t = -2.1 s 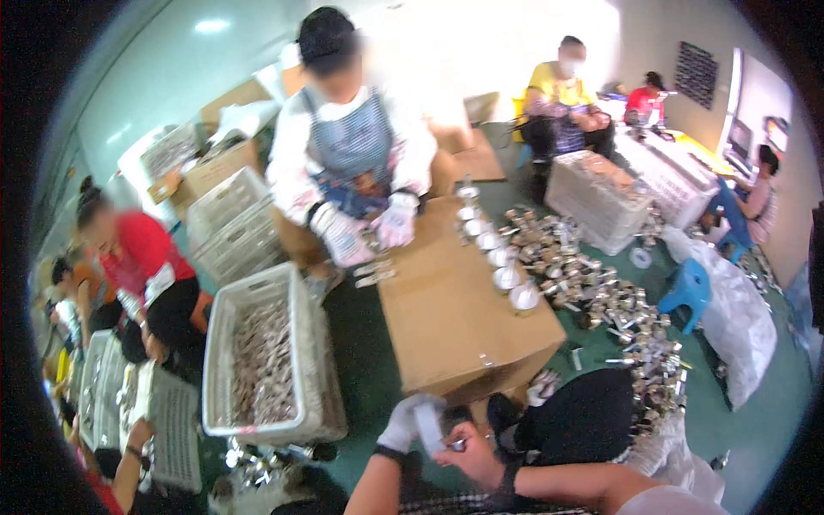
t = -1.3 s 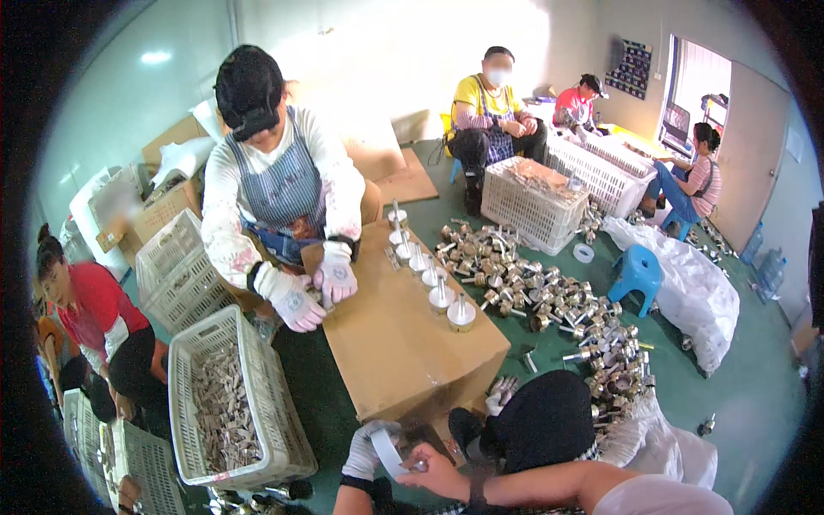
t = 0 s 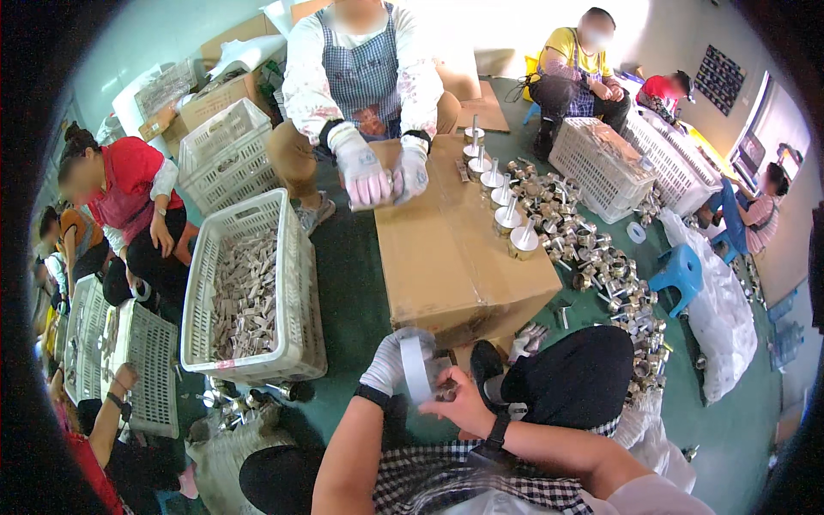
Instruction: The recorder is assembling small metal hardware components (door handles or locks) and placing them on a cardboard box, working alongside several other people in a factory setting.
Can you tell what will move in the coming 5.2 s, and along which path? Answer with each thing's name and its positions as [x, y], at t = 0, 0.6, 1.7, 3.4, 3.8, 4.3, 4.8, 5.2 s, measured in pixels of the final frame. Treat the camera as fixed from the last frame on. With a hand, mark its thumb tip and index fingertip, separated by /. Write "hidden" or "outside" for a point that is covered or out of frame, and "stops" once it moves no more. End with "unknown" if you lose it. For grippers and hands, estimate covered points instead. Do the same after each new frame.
roll of clear tape: [416, 370] [424, 380] [424, 377] [431, 383] [434, 385] [442, 383] [446, 382] [453, 403]
small metal tape cutter: [443, 377] [448, 390] [448, 390] [453, 395] [479, 341] [443, 312] [440, 306] [446, 335]
left hand: [418, 344]/[426, 342] [419, 348]/[432, 349] [433, 363]/[434, 351] [439, 370]/[439, 355] [430, 358]/[439, 352] [446, 369]/[448, 357] [446, 365]/[449, 354] [453, 395]/[457, 384]
right hand: [427, 411]/[442, 391] [432, 423]/[445, 404] [428, 413]/[445, 399] [434, 418]/[449, 401] [474, 365]/[486, 347] [424, 330]/[437, 336] [421, 325]/[439, 332] [431, 357]/[446, 361]

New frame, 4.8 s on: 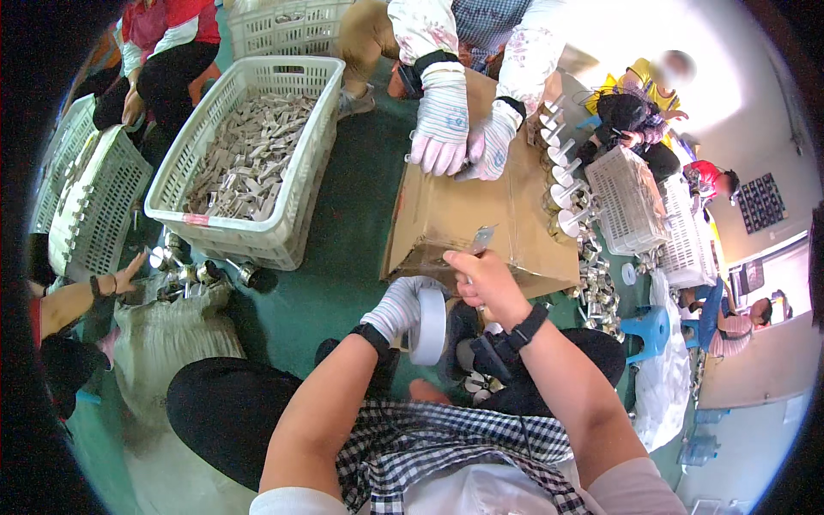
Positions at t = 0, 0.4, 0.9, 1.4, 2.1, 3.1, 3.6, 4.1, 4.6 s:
roll of clear tape: [429, 326] [421, 350] [426, 302] [436, 157] [454, 150] [472, 162] [457, 163] [469, 171] [469, 168]
small metal tape cutter: [480, 245] [465, 277] [561, 213] [540, 179] [516, 170] [530, 185] stops
left hand: [436, 308]/[443, 298] [425, 343]/[433, 333] [434, 254]/[447, 263] [455, 138]/[455, 121] [460, 123]/[477, 129] [473, 128]/[490, 138] [464, 128]/[477, 138] [472, 132]/[489, 140] [473, 135]/[489, 144]
right hand: [452, 256]/[465, 271] [440, 294]/[452, 304] [531, 236]/[547, 223] [492, 194]/[522, 186] [477, 185]/[505, 184] [490, 194]/[515, 196] [487, 188]/[511, 192] [489, 194]/[513, 197] [489, 196]/[515, 200]

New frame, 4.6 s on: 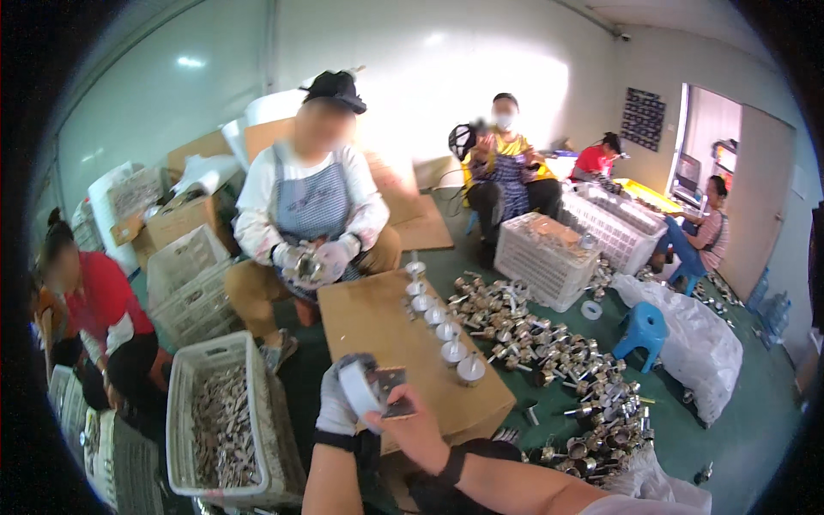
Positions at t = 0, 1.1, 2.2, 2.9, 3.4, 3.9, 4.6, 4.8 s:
roll of clear tape: [360, 391] [376, 389] [369, 389] [349, 415] [384, 483] [394, 492] [382, 495] [388, 489]
small metal tape cutter: [395, 391] [397, 387] [384, 382] [373, 420] [414, 492] [419, 497] [408, 497] [414, 500]
left hand: [348, 365]/[363, 364] [364, 356]/[376, 355] [354, 357]/[365, 357] [359, 401]/[363, 393] [369, 453]/[380, 450] [388, 469]/[390, 457] [374, 469]/[388, 468] [374, 466]/[388, 467]
right hand: [370, 421]/[391, 408] [382, 405]/[398, 396] [370, 401]/[384, 390] [364, 452]/[378, 436] outside/[415, 508] outside/[421, 509] outside/[406, 512] outside

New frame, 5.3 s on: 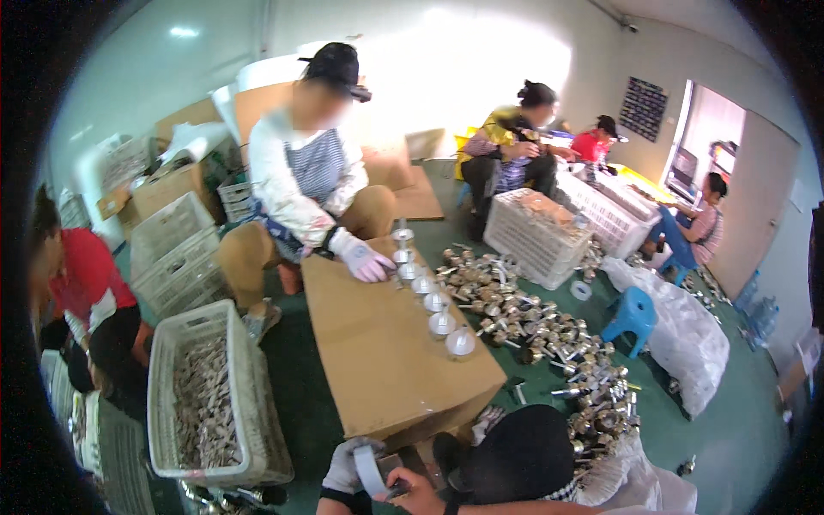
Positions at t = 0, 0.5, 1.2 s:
roll of clear tape: [369, 473] [387, 473] [388, 468]
left hand: [366, 444]/[379, 446] [377, 446]/[387, 446] [385, 443]/[392, 444]

